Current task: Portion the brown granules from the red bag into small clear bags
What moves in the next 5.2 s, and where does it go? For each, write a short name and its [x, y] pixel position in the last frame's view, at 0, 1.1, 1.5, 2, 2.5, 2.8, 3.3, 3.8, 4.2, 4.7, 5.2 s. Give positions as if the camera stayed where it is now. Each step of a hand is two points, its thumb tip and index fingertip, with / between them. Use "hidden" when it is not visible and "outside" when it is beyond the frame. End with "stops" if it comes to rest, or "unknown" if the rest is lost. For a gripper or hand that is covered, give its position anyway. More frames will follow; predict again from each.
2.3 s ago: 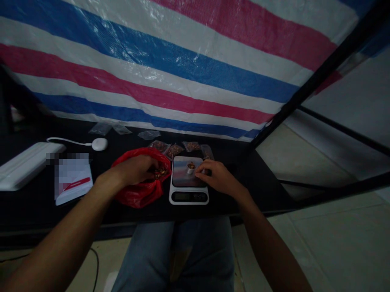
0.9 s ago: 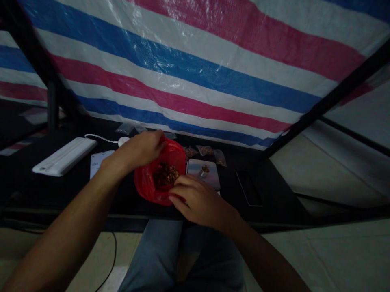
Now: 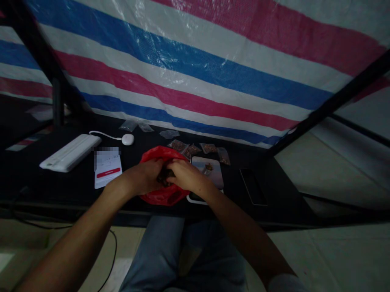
left hand: [163, 180]/[165, 172] [164, 171]/[171, 173] [168, 172]/[173, 176] [168, 173]/[173, 178] [169, 173]/[174, 178] [175, 171]/[182, 171] [197, 168]/[199, 170] [205, 162]/[207, 163] [207, 163]/[211, 158] [199, 161]/[203, 157] [207, 158]/[210, 158]
right hand: [168, 177]/[166, 174] [188, 163]/[183, 166] [210, 162]/[205, 166] [210, 168]/[205, 169] [208, 166]/[204, 164] [207, 164]/[202, 166] [210, 167]/[203, 162] [212, 168]/[208, 163] [220, 164]/[218, 163] [214, 177]/[212, 177] [218, 163]/[213, 162]

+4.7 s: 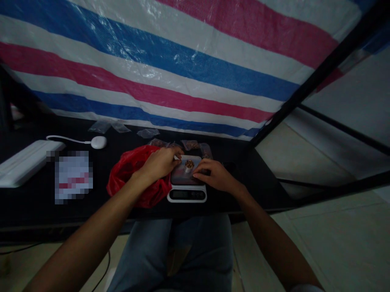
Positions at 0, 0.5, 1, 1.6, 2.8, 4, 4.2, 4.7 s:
small clear bag: hidden hidden hidden hidden [179, 143] [178, 160] [177, 161] [179, 165]
left hand: [178, 160]/[183, 155] [186, 156]/[190, 155] [188, 158]/[193, 157] [182, 151]/[186, 150] [187, 152]/[185, 136] [184, 164]/[184, 155] [182, 168]/[183, 158] [185, 172]/[184, 161]
right hand: [195, 174]/[193, 174] [198, 160]/[193, 159] [198, 167]/[195, 168] [193, 162]/[190, 163] [182, 155]/[182, 139] [186, 151]/[181, 151] [192, 169]/[192, 157] [189, 170]/[187, 160]

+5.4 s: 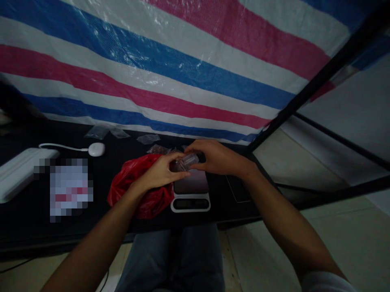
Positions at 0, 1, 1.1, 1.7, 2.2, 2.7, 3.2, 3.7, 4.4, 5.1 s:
red plastic bag of granules: [140, 186] [140, 186] [140, 186] [140, 186] [140, 186] [140, 186] [141, 186] [137, 186] [134, 183] [135, 192]
small clear bag: [186, 162] [179, 155] [180, 159] [178, 160] [178, 162] [170, 153] [171, 157] stops
portion of brown granules: [183, 165] [175, 157] [176, 162] [175, 164] [176, 166] [168, 155] hidden hidden hidden hidden
left hand: [191, 174]/[190, 161] [186, 161]/[182, 149] [181, 152]/[182, 152] [179, 151]/[179, 152] [181, 154]/[179, 154] [168, 144]/[169, 147] [157, 162]/[152, 153] [130, 159]/[129, 161] [114, 161]/[106, 161] [132, 208]/[144, 171]
right hand: [191, 165]/[183, 156] [189, 158]/[188, 160] [191, 154]/[191, 156] [186, 155]/[186, 158] [183, 155]/[183, 158] [201, 150]/[202, 147] [208, 147]/[207, 147] [163, 193]/[157, 192] [178, 200]/[166, 200] [151, 208]/[152, 189]

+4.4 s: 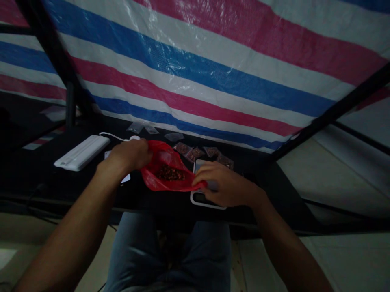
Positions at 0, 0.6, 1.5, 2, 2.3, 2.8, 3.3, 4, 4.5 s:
red plastic bag of granules: [169, 169] [164, 179] [163, 174] stops
left hand: [151, 150]/[144, 150] [160, 192]/[170, 164] [165, 173]/[170, 171] [166, 171]/[171, 173] [167, 171]/[171, 173] [168, 173]/[174, 172] [168, 171]/[173, 172] [170, 172]/[174, 171] [169, 170]/[177, 170]
right hand: [202, 190]/[192, 188] [175, 195]/[176, 179] [171, 176]/[171, 173] [176, 167]/[173, 169] [198, 161]/[192, 158] [217, 173]/[212, 175] [215, 174]/[210, 172] [205, 170]/[203, 174] [199, 181]/[203, 184]

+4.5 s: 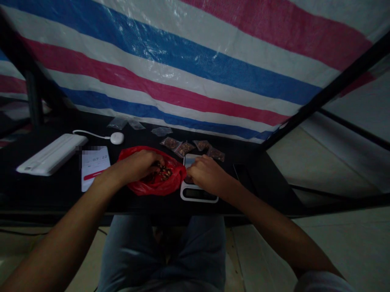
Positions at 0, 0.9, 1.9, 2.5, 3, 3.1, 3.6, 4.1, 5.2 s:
left hand: [157, 167]/[165, 167] [203, 162]/[209, 167] [204, 166]/[214, 165] [211, 166]/[222, 161] [204, 158]/[219, 157] [204, 156]/[217, 155] [186, 170]/[193, 167] [208, 165]/[216, 157] [174, 135]/[171, 129]
right hand: [188, 176]/[193, 179] [212, 173]/[208, 174] [213, 165]/[210, 166] [213, 167]/[210, 169] [210, 166]/[207, 165] [209, 166]/[205, 163] [206, 168]/[200, 164] [212, 163]/[208, 160] [222, 162]/[218, 162]

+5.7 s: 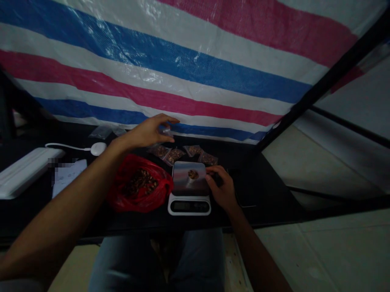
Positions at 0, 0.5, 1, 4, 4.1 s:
red plastic bag of granules: [140, 184] [140, 184] [140, 184] [124, 186] [124, 186]
small clear bag: [165, 129] [176, 171] [177, 163] [165, 155] [165, 155]
portion of brown granules: [193, 174] [195, 173] [190, 162] hidden hidden
left hand: [175, 141]/[178, 122] [184, 180]/[190, 154] [188, 174]/[185, 144] [129, 167]/[133, 165] [127, 168]/[132, 166]
right hand: [208, 175]/[206, 171] [193, 179]/[194, 169] [190, 169]/[181, 158] [134, 190]/[136, 176] [136, 188]/[136, 182]

